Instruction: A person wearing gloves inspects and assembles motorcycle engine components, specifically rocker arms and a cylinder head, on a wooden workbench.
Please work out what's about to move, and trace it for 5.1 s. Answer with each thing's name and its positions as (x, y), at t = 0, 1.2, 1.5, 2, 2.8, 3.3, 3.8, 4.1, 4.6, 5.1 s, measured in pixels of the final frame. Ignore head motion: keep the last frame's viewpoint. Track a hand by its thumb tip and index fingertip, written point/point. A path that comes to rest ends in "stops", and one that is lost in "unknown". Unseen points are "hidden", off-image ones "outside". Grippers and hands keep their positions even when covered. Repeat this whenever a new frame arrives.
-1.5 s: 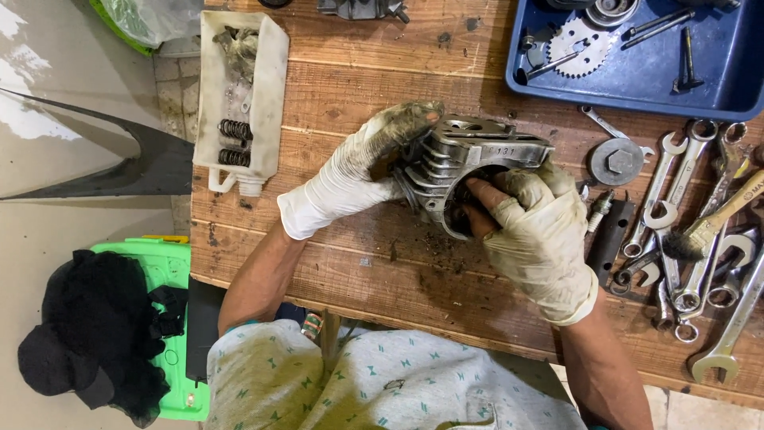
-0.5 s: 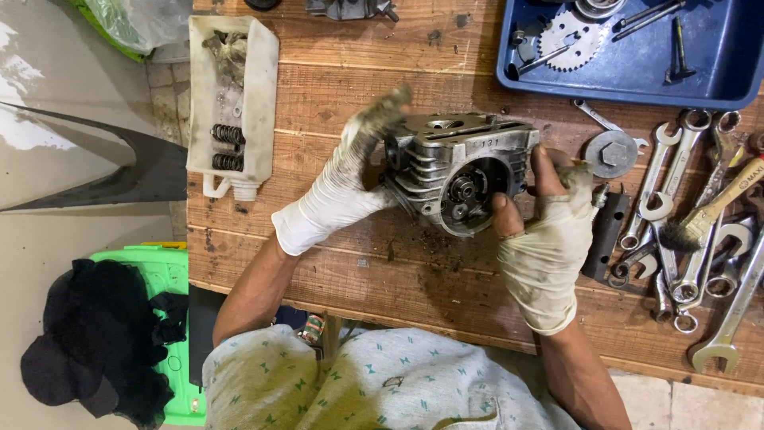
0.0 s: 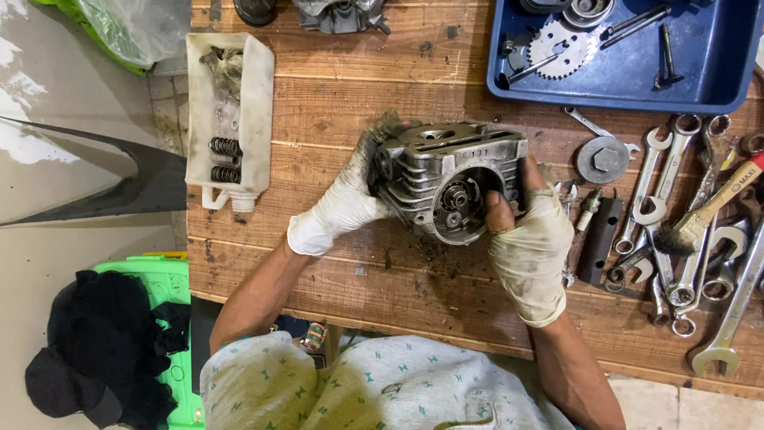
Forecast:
aluminium motorcycle cylinder head: (448, 177) (437, 191) (433, 190) (426, 190) (417, 192) (421, 192) (423, 192) (420, 197) stops
left hand: (420, 209)/(397, 118) (410, 210)/(414, 187) (399, 229)/(398, 190) (393, 282)/(389, 209) (367, 232)/(356, 138) (387, 233)/(353, 142) (359, 151)/(404, 158) (402, 256)/(350, 165) (350, 187)/(380, 164) (409, 268)/(333, 179)
right hand: (498, 192)/(528, 152) (494, 201)/(508, 168) (492, 214)/(516, 169) (428, 219)/(527, 151) (453, 191)/(489, 120) (492, 240)/(521, 195) (413, 396)/(380, 359) (436, 412)/(415, 379) (359, 354)/(359, 337) (476, 217)/(540, 151)

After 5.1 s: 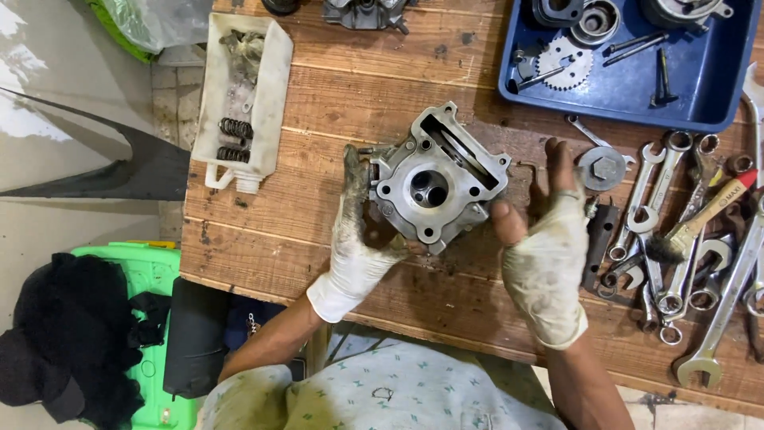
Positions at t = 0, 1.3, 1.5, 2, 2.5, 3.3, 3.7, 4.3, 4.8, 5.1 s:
left hand: (425, 249)/(356, 157) (399, 183)/(387, 142) (397, 204)/(382, 143) (394, 198)/(378, 138) (402, 206)/(388, 144) (417, 219)/(403, 154) (417, 226)/(404, 158) (417, 231)/(407, 162) (421, 235)/(412, 166) (418, 239)/(409, 168)
right hand: (498, 199)/(562, 141) (485, 195)/(520, 143) (473, 220)/(524, 145) (457, 231)/(510, 165) (463, 222)/(514, 159) (475, 215)/(514, 152) stops

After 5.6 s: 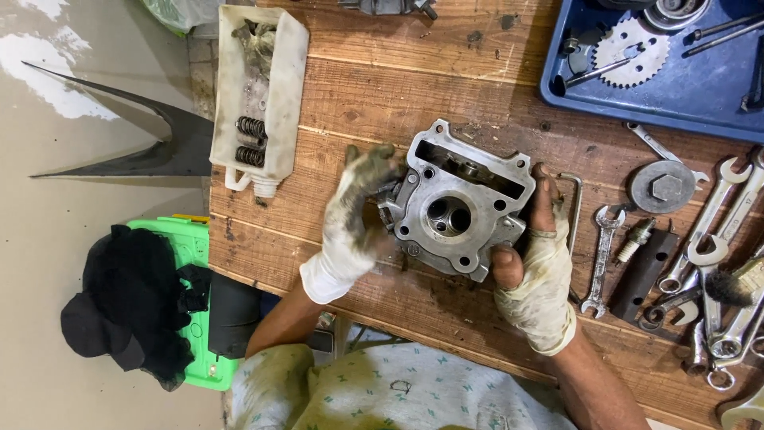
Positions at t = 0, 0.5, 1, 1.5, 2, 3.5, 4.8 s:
left hand: (404, 248)/(394, 167) (428, 169)/(423, 113) (437, 166)/(430, 120) (431, 164)/(426, 122) (434, 166)/(428, 120) (435, 173)/(439, 161) (441, 182)/(444, 168)

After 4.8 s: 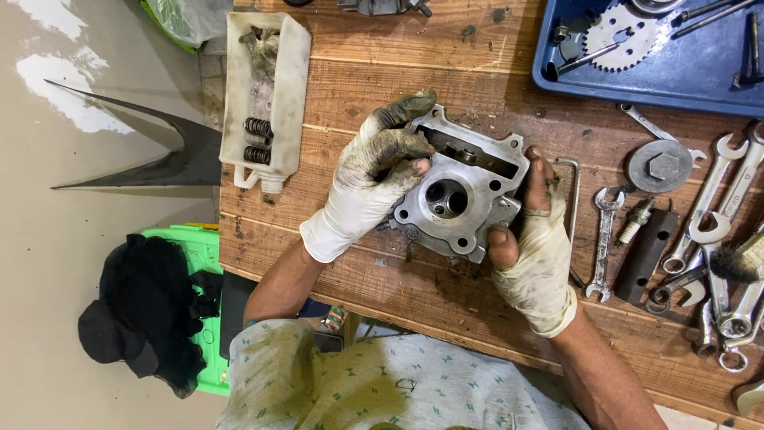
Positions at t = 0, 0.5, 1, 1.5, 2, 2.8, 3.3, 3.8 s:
left hand: (435, 158)/(437, 145) (424, 167)/(423, 128) (424, 167)/(423, 125) (427, 167)/(426, 124) (427, 164)/(428, 122) (423, 161)/(429, 125) (427, 158)/(435, 142) (431, 155)/(434, 145)

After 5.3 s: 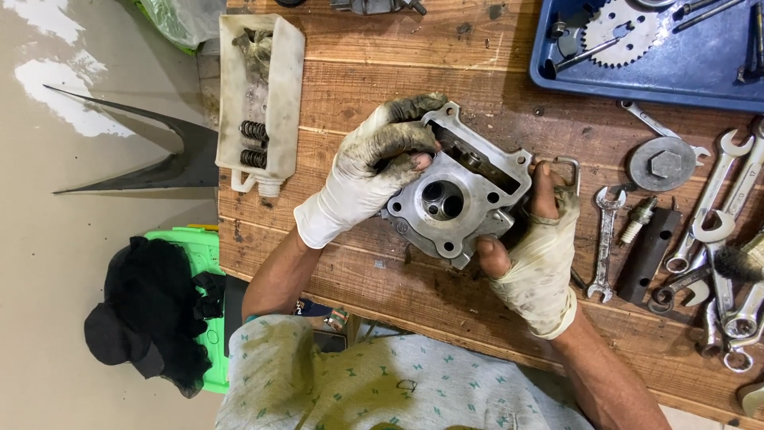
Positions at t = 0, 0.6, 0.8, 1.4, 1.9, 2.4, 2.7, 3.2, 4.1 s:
left hand: (436, 153)/(441, 140) (437, 151)/(444, 137) (438, 150)/(445, 136) (436, 152)/(445, 140) (434, 147)/(443, 139) (428, 145)/(432, 107) (440, 152)/(446, 88) (441, 150)/(449, 97) (429, 175)/(423, 110)

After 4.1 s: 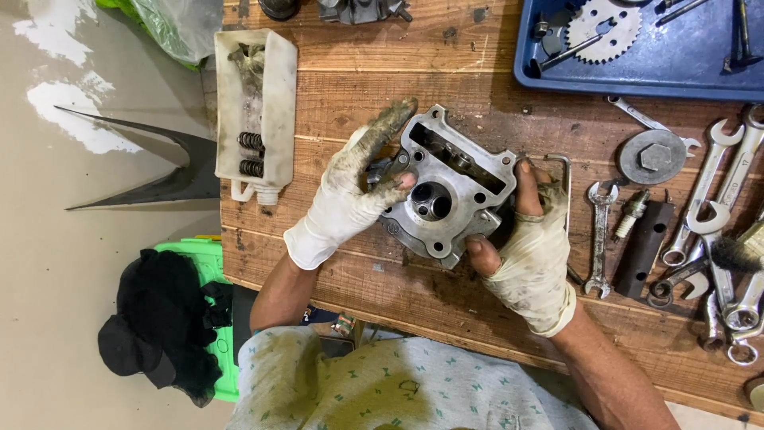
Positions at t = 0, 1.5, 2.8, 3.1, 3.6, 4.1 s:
aluminium motorcycle cylinder head: (444, 188) (458, 178) stops
left hand: (414, 176)/(407, 113) (433, 153)/(418, 100) (399, 169)/(407, 108) (395, 180)/(411, 107) (388, 186)/(411, 109) (390, 180)/(415, 105)
right hand: (473, 241)/(530, 167) (484, 223)/(541, 147) (486, 230)/(541, 153) stops

